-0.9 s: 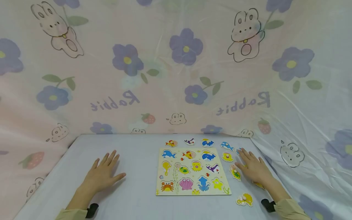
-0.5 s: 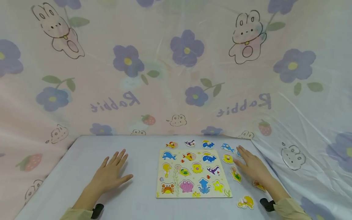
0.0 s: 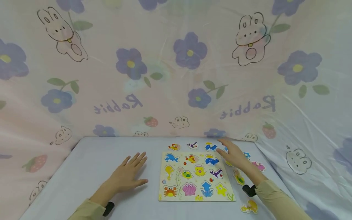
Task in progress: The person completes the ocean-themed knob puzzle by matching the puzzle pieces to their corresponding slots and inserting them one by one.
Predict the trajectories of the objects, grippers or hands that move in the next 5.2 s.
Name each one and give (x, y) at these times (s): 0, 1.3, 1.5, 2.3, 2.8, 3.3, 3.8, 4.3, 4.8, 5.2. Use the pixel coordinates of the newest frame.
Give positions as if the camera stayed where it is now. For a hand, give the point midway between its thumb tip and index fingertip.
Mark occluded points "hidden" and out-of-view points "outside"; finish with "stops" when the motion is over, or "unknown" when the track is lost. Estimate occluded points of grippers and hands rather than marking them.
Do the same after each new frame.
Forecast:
orange and yellow fish puzzle piece: (174, 147) (174, 147) (174, 146) (174, 147) (175, 145) (189, 154) (191, 158) stops
right hand: (220, 145) (177, 144) (176, 146) (174, 147) (176, 144) (190, 153) (194, 158) (192, 158) (197, 153) (212, 145)

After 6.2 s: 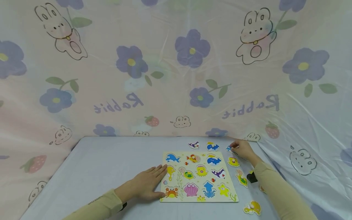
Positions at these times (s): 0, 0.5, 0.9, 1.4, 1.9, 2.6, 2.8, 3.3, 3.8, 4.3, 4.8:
light blue dolphin puzzle piece: (231, 149) (230, 148) (222, 144) (199, 142) (181, 148) (172, 156) stops
right hand: (234, 149) (233, 148) (224, 144) (201, 143) (183, 150) (173, 155) (172, 156) (171, 157) (172, 158) (174, 153) (195, 144)

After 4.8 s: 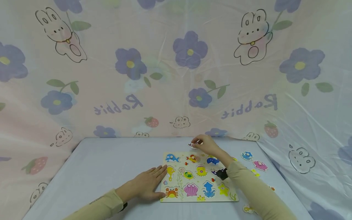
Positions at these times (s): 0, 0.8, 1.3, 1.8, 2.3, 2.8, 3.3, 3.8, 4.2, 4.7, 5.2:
dark blue whale puzzle piece: (212, 147) (211, 147) (211, 147) (211, 146) (210, 153) (211, 158) stops
right hand: (194, 145) (213, 145) (214, 146) (214, 145) (212, 153) (214, 159) (214, 160) (214, 159) (225, 152) (246, 164) (253, 195)

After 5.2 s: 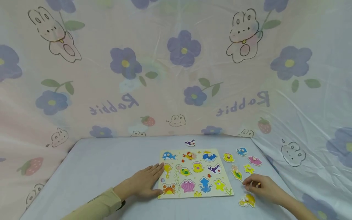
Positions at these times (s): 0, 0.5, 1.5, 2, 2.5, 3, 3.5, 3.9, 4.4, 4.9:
yellow jellyfish puzzle piece: (247, 200) (246, 201) (205, 171) (178, 169) (168, 171) stops
right hand: (247, 189) (248, 202) (205, 171) (177, 169) (168, 170) (166, 172) (168, 168) (183, 159) (219, 157) (237, 170)

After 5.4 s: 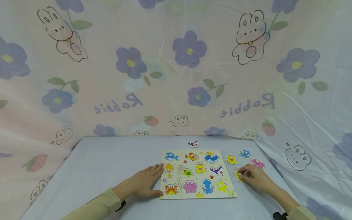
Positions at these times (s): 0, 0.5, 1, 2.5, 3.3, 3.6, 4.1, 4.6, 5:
green turtle puzzle piece: (240, 176) (240, 176) (234, 173) (184, 171) stops
right hand: (241, 177) (241, 176) (234, 172) (185, 171) (185, 173) (185, 173) (190, 165) (212, 156) (228, 154)

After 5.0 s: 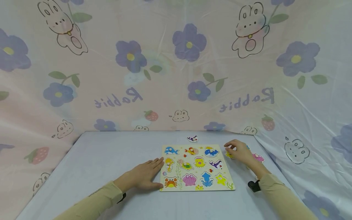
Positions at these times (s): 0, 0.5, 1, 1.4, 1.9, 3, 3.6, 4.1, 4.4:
yellow pufferfish puzzle piece: (229, 155) (231, 154) (230, 154) (230, 154) (224, 151) (200, 161) stops
right hand: (227, 148) (232, 153) (232, 154) (231, 153) (225, 151) (201, 160) (200, 163) (199, 161) (202, 153)

